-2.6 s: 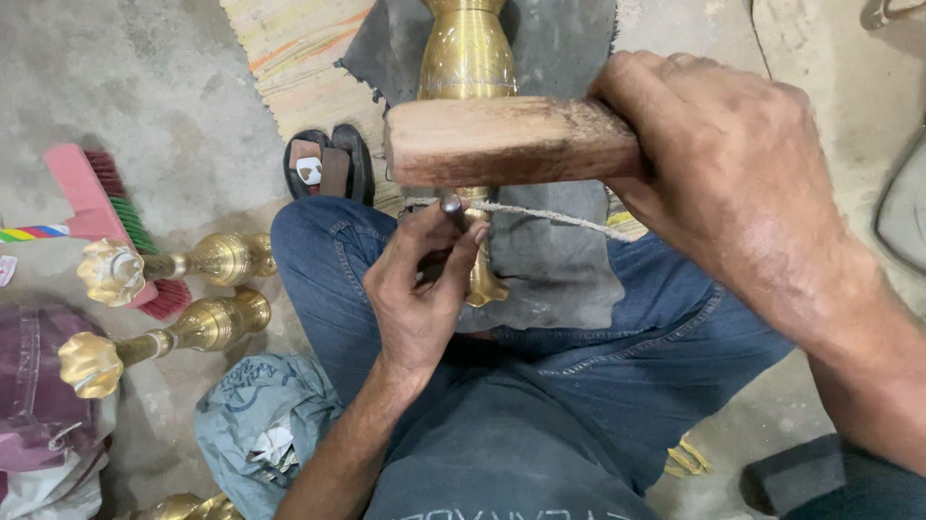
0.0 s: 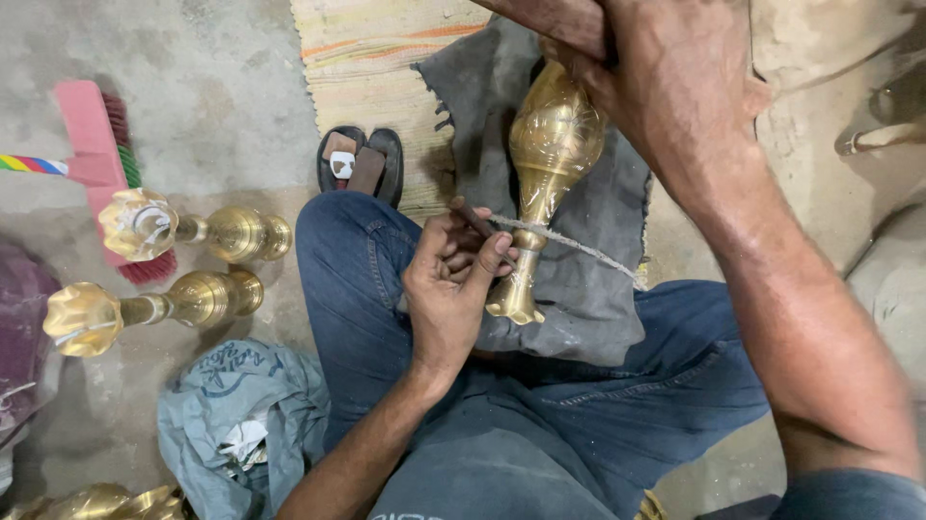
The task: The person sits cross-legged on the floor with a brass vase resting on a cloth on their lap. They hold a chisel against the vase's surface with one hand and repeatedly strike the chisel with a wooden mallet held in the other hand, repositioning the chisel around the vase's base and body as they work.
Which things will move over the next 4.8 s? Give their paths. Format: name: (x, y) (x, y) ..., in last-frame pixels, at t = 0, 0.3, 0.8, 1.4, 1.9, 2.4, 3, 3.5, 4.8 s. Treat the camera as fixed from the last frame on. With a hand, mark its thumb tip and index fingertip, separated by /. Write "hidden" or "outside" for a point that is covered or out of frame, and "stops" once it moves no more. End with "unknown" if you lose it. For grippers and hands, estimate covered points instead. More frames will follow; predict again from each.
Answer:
wooden mallet stick: (600, 32) (591, 100) (623, 121) (590, 154) (667, 154) (655, 155) (684, 176) (694, 179) (701, 218)
dark metal chisel: (482, 228) (475, 227) (474, 234) (476, 246) (473, 256) (475, 257) hidden hidden hidden
left hand: (501, 242)/(486, 219) (499, 244)/(484, 230) (496, 244)/(475, 235) (505, 256)/(476, 252) (498, 255)/(475, 244) (505, 259)/(476, 247) (493, 257)/(473, 248) (494, 259)/(469, 249) (499, 274)/(481, 256)
right hand: (569, 55)/(599, 0) (595, 107)/(582, 63) (591, 125)/(575, 106) (595, 160)/(586, 116) (638, 162)/(598, 125) (642, 172)/(621, 128) (652, 192)/(637, 146) (647, 189)/(635, 144) (668, 223)/(676, 185)

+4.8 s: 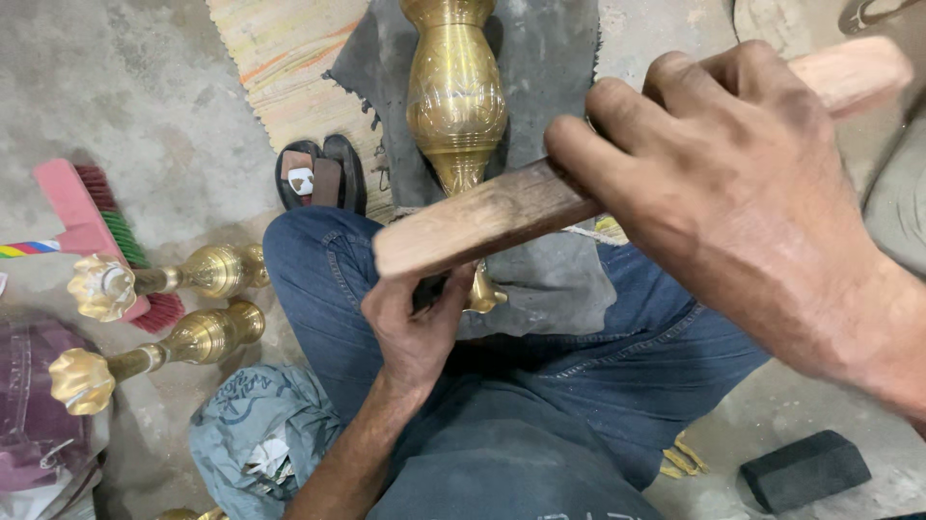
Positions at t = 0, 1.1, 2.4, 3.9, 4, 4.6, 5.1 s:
wooden mallet stick: (637, 162) (645, 193) (648, 218) (650, 223) (668, 211) (676, 203) (646, 208)
dark metal chisel: hidden hidden (462, 252) (476, 259) (479, 265) hidden hidden
left hand: (468, 259)/(443, 246) (473, 280)/(453, 249) (465, 273)/(462, 243) (467, 281)/(473, 254) (462, 281)/(471, 252) (473, 277)/(471, 249) (476, 279)/(459, 251)
right hand: (606, 174)/(598, 133) (621, 198)/(624, 156) (634, 199)/(646, 174) (636, 195)/(649, 170) (640, 200)/(650, 170) (646, 190)/(662, 171) (638, 189)/(652, 172)

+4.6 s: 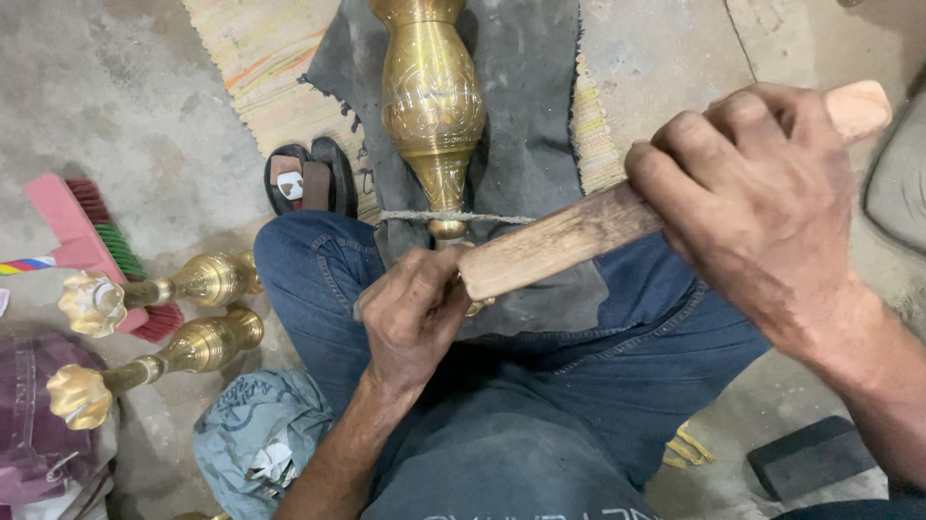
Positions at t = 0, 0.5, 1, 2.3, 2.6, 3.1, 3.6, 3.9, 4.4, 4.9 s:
wooden mallet stick: (666, 195) (635, 201) (632, 207) (651, 232) (664, 178) (653, 189) (622, 163) (624, 145) (628, 141) (621, 157)
dark metal chisel: hidden hidden hidden (497, 271) (313, 239) (429, 205) (507, 185) (510, 184) (504, 179) (502, 182)
left hand: (466, 276)/(461, 249) (469, 278)/(450, 251) (462, 279)/(459, 247) (487, 282)/(482, 252) (351, 235)/(328, 212) (451, 227)/(435, 182) (517, 217)/(505, 176) (517, 214)/(504, 178) (513, 211)/(496, 174) (509, 211)/(489, 180)
right hand: (636, 183)/(650, 162) (627, 182)/(639, 164) (628, 190)/(637, 168) (632, 184)/(657, 171) (626, 184)/(661, 158) (602, 219)/(630, 203) (614, 199)/(632, 148) (626, 181)/(636, 127) (619, 174)/(638, 128) (634, 187)/(651, 146)

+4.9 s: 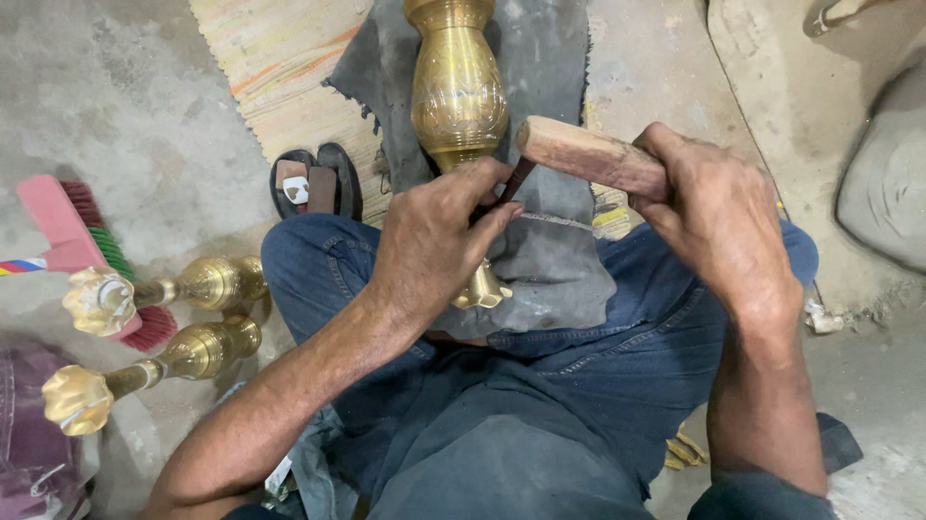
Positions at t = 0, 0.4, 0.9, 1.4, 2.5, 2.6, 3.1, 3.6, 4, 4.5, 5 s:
wooden mallet stick: (622, 165) (620, 165) (619, 148) (618, 156) (622, 146) (629, 112) (610, 144) (633, 90) (615, 111) (602, 130) (632, 123)
right hand: (634, 193)/(650, 154) (631, 196)/(644, 159) (627, 184)/(648, 152) (621, 177)/(645, 142) (630, 175)/(647, 134) (630, 169)/(652, 132) (619, 160)/(646, 125) (617, 154)/(647, 118) (626, 157)/(640, 116) (621, 154)/(638, 115) (629, 138)/(643, 96)

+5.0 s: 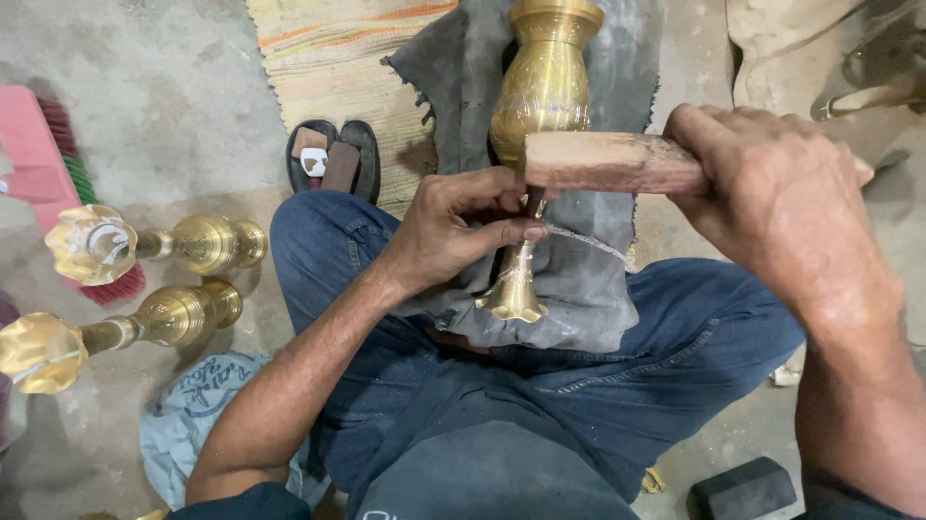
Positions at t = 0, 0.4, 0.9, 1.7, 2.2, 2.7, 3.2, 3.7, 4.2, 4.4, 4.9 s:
wooden mallet stick: (680, 166) (682, 162) (657, 146) (672, 175) (636, 203) (646, 178) (626, 209) (640, 187) (651, 169) (647, 172) (624, 207)
dark metal chisel: (534, 207) (533, 205) (524, 205) (517, 226) (555, 229) (539, 226) (538, 229) (536, 226) (540, 224) (537, 226) (535, 230)
left hand: (532, 236)/(536, 205) (532, 238)/(539, 205) (525, 237)/(534, 209) (516, 242)/(526, 214) (556, 257)/(547, 220) (542, 254)/(532, 220) stops
right hand: (673, 180)/(697, 144) (671, 176)/(697, 140) (669, 181)/(692, 142) (670, 187)/(683, 149) (644, 232)/(651, 188) (634, 222)/(653, 198) (626, 229)/(649, 203) (640, 231)/(655, 201) (638, 225)/(660, 195) (633, 224)/(657, 193) (639, 232)/(651, 199)

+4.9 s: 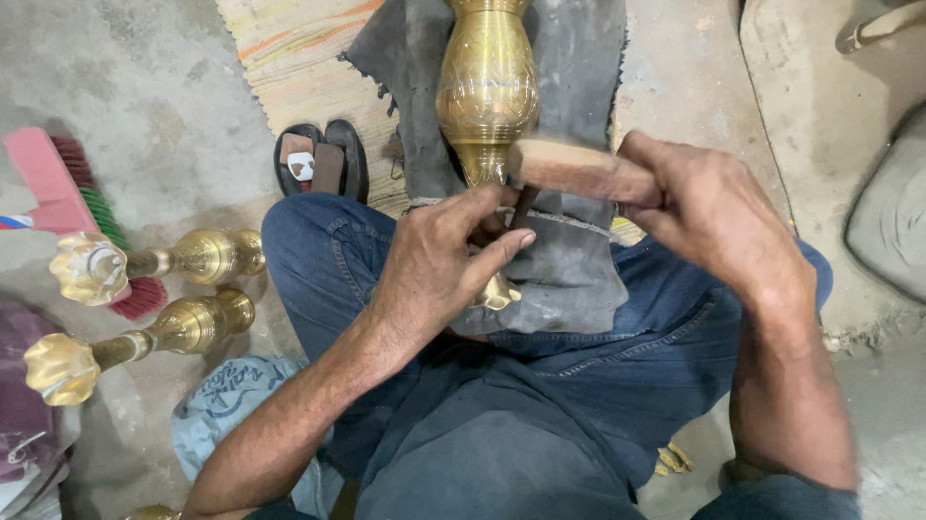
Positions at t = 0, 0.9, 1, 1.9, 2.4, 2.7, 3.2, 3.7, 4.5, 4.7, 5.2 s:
wooden mallet stick: (615, 178) (610, 172) (622, 144) (604, 168) (608, 151) (612, 135) (602, 155) (606, 133) (599, 149) (597, 169) (612, 138)
dark metal chisel: (519, 212) (516, 214) (515, 210) (509, 217) (509, 210) (507, 211) (501, 213) stops
left hand: (526, 241)/(514, 205) (524, 242)/(513, 207) (525, 241)/(517, 199) (519, 247)/(513, 205) (518, 248)/(511, 210) (515, 247)/(518, 207) (511, 246)/(517, 203) (508, 248)/(510, 212) (502, 247)/(507, 216) (501, 250)/(507, 219) (497, 253)/(503, 219)
right hand: (633, 202)/(642, 166) (620, 192)/(634, 151) (622, 192)/(642, 160) (624, 189)/(637, 152) (624, 192)/(635, 145) (626, 181)/(644, 146) (618, 175)/(634, 134) (622, 181)/(637, 138) (620, 186)/(630, 139) (613, 192)/(618, 141) (623, 181)/(637, 145)

